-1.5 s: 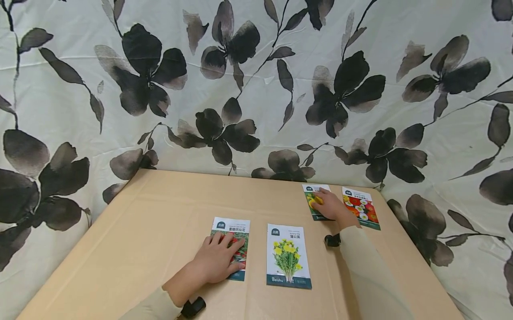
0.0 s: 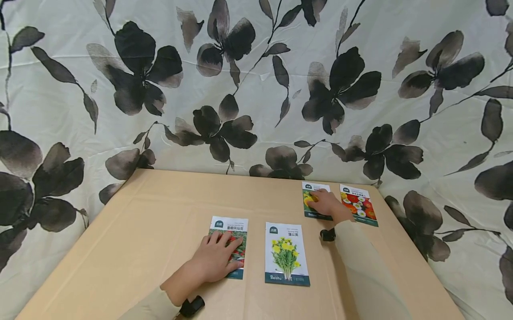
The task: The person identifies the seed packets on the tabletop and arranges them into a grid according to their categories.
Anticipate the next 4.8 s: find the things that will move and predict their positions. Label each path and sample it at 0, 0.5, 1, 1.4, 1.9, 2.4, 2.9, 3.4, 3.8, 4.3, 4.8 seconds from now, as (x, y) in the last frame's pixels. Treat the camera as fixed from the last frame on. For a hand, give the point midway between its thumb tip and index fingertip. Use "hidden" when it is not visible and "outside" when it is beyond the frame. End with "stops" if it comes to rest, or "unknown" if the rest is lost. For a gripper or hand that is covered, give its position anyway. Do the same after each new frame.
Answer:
yellow marigold seed packet: (317, 201) (316, 201) (313, 200) (310, 196) (306, 196) (302, 197) (298, 198) (294, 198) (291, 198) (285, 196) (281, 197)
right hand: (308, 198) (307, 199) (302, 198) (300, 195) (296, 194) (291, 194) (287, 196) (283, 196) (280, 196) (274, 196) (268, 195)

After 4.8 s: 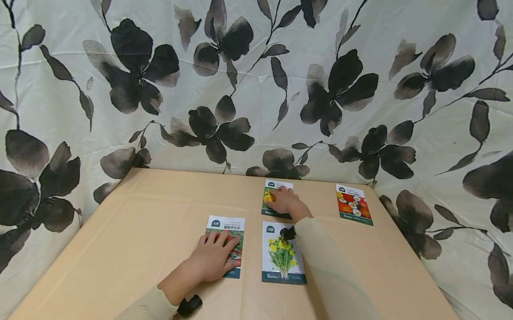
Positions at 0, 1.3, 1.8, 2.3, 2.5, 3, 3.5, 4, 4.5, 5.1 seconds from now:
yellow marigold seed packet: (278, 199) (266, 198) (262, 197) (256, 196) (254, 196) (249, 197) (246, 196) (241, 195) (236, 194) (232, 194)
right hand: (266, 197) (254, 196) (250, 195) (244, 195) (242, 195) (236, 195) (233, 194) (229, 194) (223, 192) (219, 192)

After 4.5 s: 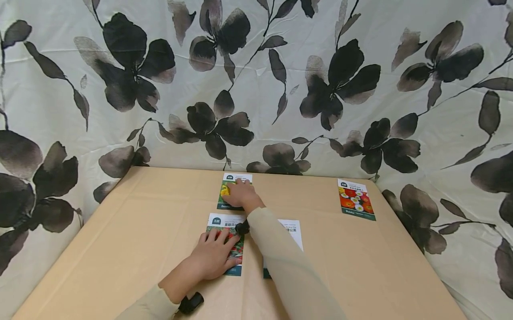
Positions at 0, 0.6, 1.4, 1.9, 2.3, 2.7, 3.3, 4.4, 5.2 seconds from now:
right hand: (223, 190) (218, 190) (219, 191) (218, 191) (218, 191) (221, 189) (229, 189) (258, 192) (291, 195)

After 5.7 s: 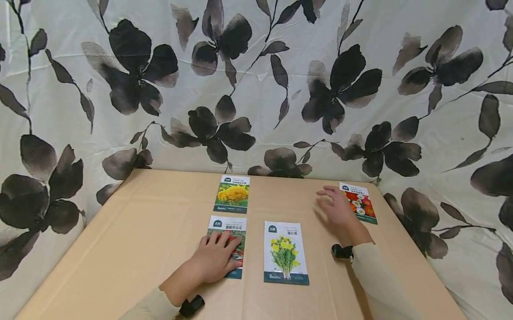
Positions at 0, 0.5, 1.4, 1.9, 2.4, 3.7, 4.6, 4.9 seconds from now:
right hand: (316, 197) (335, 197) (347, 200) (344, 201) (344, 202) (345, 204) (342, 205) (339, 205)

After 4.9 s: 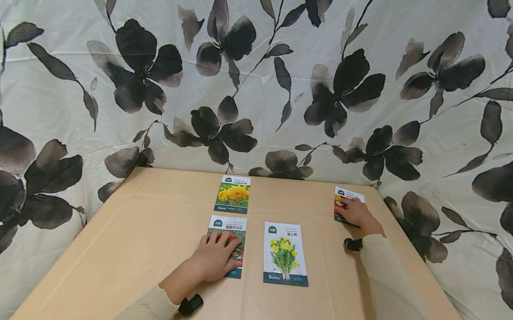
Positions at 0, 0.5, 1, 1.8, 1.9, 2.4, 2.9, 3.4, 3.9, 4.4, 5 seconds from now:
red and white flower seed packet: (350, 207) (348, 208) (343, 209) (336, 209) (335, 209) (331, 208) (327, 207) (323, 206) (320, 205) (317, 204) (315, 203)
right hand: (339, 205) (336, 207) (332, 207) (324, 207) (323, 207) (319, 207) (315, 206) (311, 204) (308, 203) (304, 202) (302, 200)

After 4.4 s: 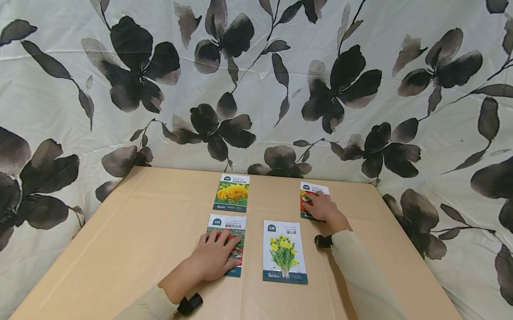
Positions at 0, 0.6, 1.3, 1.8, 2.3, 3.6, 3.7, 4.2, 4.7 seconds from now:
red and white flower seed packet: (316, 203) (314, 201) (310, 201) (305, 200) (300, 200) (289, 199) (289, 198) (284, 200) (281, 199)
right hand: (303, 200) (301, 199) (297, 198) (292, 198) (287, 197) (276, 197) (276, 197) (270, 198) (267, 197)

